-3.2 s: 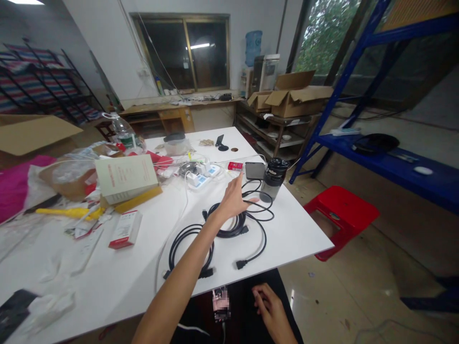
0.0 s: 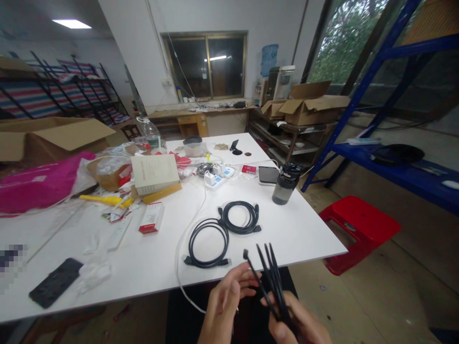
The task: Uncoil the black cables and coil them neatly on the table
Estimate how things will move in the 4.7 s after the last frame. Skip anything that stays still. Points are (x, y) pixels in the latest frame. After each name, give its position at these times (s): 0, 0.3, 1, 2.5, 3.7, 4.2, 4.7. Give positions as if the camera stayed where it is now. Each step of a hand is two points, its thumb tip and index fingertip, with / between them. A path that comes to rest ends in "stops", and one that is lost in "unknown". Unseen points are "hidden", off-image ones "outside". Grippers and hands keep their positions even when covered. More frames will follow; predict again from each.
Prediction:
black cable: hidden (241, 273) (255, 250) (251, 245) (211, 231) (217, 220) (216, 221)
black cable: (240, 215) (240, 215) (240, 215) (240, 215) (260, 210) (266, 206) (310, 197)
black cable: (240, 219) (240, 219) (240, 219) (240, 219) (260, 212) (265, 215) (265, 215)
left hand: (233, 280)/(247, 267) (223, 272)/(228, 254) (151, 255)/(152, 241) (245, 290)/(258, 261) (220, 252)/(222, 248) (223, 240)/(223, 229) (239, 260)/(234, 236)

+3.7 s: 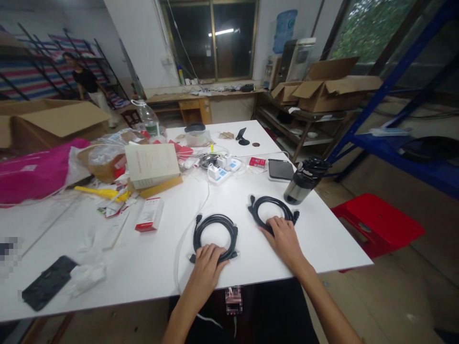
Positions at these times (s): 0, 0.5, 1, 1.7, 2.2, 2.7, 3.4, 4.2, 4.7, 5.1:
black cable: (216, 235) (222, 224) stops
black cable: (272, 211) (280, 208) (361, 215) (271, 295) (271, 279) (239, 287) (222, 227) stops
black cable: (272, 215) (280, 220) (280, 220) (280, 220) (280, 220) (280, 220) (280, 220) (277, 217) (295, 271) (263, 288)
left hand: (226, 259)/(228, 254) (229, 246)/(230, 234) (250, 278)/(243, 245) (137, 299)/(154, 280) (159, 289)/(168, 266) (223, 294)/(228, 309) (203, 229)/(215, 232) (207, 248)/(196, 232) (237, 291)/(237, 281) (237, 293)/(237, 275)
right hand: (262, 228)/(267, 227) (280, 217)/(279, 223) (408, 233)/(373, 242) (404, 298)/(374, 291) (383, 291)/(356, 277) outside (219, 261)/(222, 253) (264, 233)/(269, 224) (278, 286)/(278, 286) (290, 304)/(271, 300)

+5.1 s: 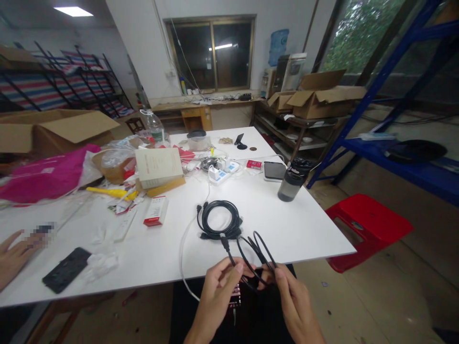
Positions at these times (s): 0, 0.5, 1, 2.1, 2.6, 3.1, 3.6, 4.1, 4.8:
black cable: (219, 220) (219, 220) (219, 220) (219, 220) (221, 220) (232, 227) (247, 222) stops
black cable: (219, 218) (219, 218) (219, 218) (219, 218) (221, 219) (232, 226) (247, 220) stops
black cable: (252, 258) (244, 247) (247, 249) (224, 218) (222, 217) (232, 224) (249, 219) stops
black cable: (219, 224) (219, 224) (219, 224) (219, 224) (221, 223) (232, 230) (246, 224) stops
left hand: (232, 265)/(233, 254) (92, 264)/(101, 251) (146, 259)/(157, 249) (206, 220)/(216, 226) (206, 219)/(202, 210) unknown
right hand: (275, 272)/(261, 273) (398, 257)/(384, 263) unknown

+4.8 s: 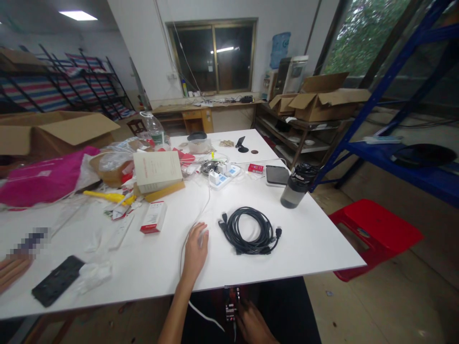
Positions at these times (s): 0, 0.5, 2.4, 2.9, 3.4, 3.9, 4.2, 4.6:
black cable: (250, 228) (250, 228) (250, 228) (253, 227) (251, 223) (238, 212) (234, 209) (259, 242)
left hand: (206, 232)/(208, 227) (207, 232)/(209, 228) (234, 240)/(237, 229) (258, 255)/(258, 240) (258, 246)/(257, 240) (245, 221)/(248, 227) (236, 216)/(245, 219) (228, 243)/(245, 240)

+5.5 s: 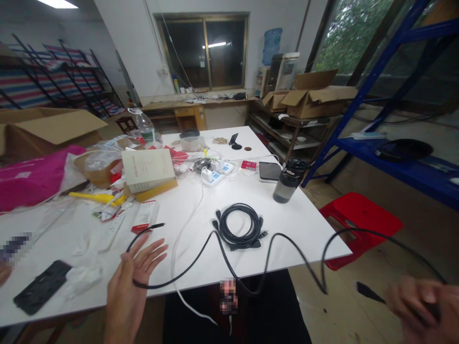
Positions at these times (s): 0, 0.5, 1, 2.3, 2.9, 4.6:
black cable: (240, 224) (240, 224) (240, 224) (240, 224) (240, 224) (239, 193)
black cable: (262, 268) (255, 251) (214, 252) (218, 251) (224, 245) (216, 241)
left hand: (129, 246)/(149, 236) (125, 254)/(151, 237) (197, 252)/(202, 230) (226, 274)/(234, 253) (220, 267)/(224, 255) (248, 205)/(245, 205)

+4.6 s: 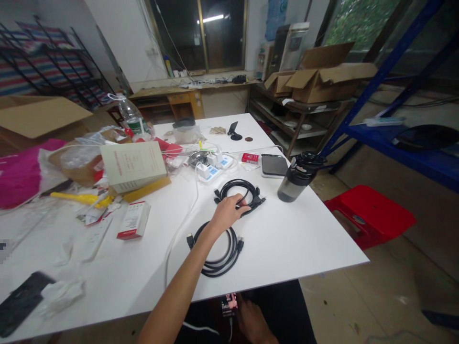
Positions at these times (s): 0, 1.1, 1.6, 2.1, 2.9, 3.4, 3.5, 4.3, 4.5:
black cable: (239, 193) (270, 284) (266, 311) outside (249, 282) (204, 251) (207, 258) (213, 256) (212, 255)
left hand: (250, 207)/(246, 208) (223, 247)/(231, 233) (165, 265)/(184, 243) (91, 281)/(124, 255) (246, 296)/(246, 248) unknown
right hand: (238, 310)/(232, 297) outside/(262, 319) (385, 328)/outside outside (259, 321)/(246, 305) (207, 290)/(201, 269) unknown

